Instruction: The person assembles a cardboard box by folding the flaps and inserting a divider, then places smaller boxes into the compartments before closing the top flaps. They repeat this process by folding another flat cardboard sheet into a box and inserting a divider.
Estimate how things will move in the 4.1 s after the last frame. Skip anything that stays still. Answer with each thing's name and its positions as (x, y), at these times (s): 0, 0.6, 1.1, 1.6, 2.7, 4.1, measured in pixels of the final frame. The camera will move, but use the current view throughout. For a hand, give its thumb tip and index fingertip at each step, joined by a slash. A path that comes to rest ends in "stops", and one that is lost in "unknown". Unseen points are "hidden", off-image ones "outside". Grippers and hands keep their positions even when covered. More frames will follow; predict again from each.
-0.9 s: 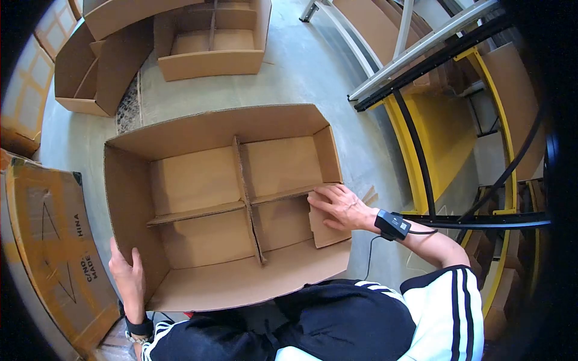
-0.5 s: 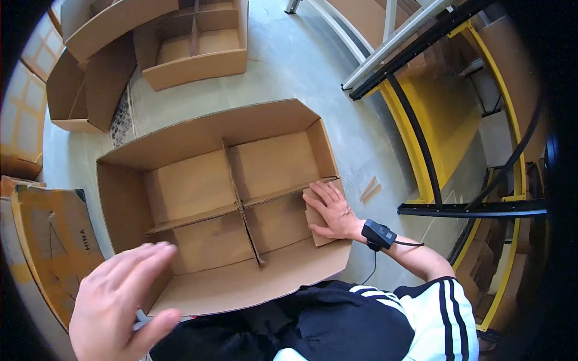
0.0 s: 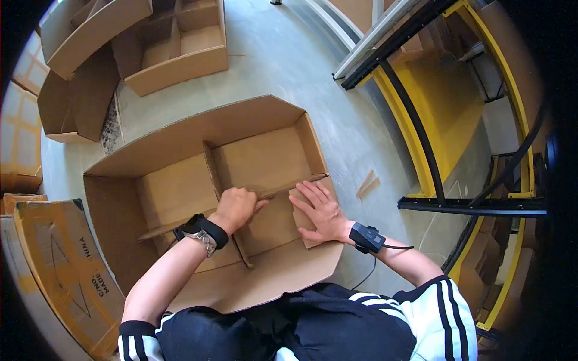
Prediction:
open cardboard box with cross divider: (217, 204) (216, 205) (217, 208) (216, 206) (213, 199) (58, 46)
left hand: (269, 205)/(247, 205) (266, 203)/(246, 204) (265, 202)/(249, 202) (267, 201)/(248, 203) outside (95, 336)/(85, 303)
right hand: (302, 228)/(293, 196) (335, 230)/(312, 215) (326, 211)/(325, 208) (329, 209)/(332, 207) (338, 211)/(339, 210) (89, 89)/(80, 77)

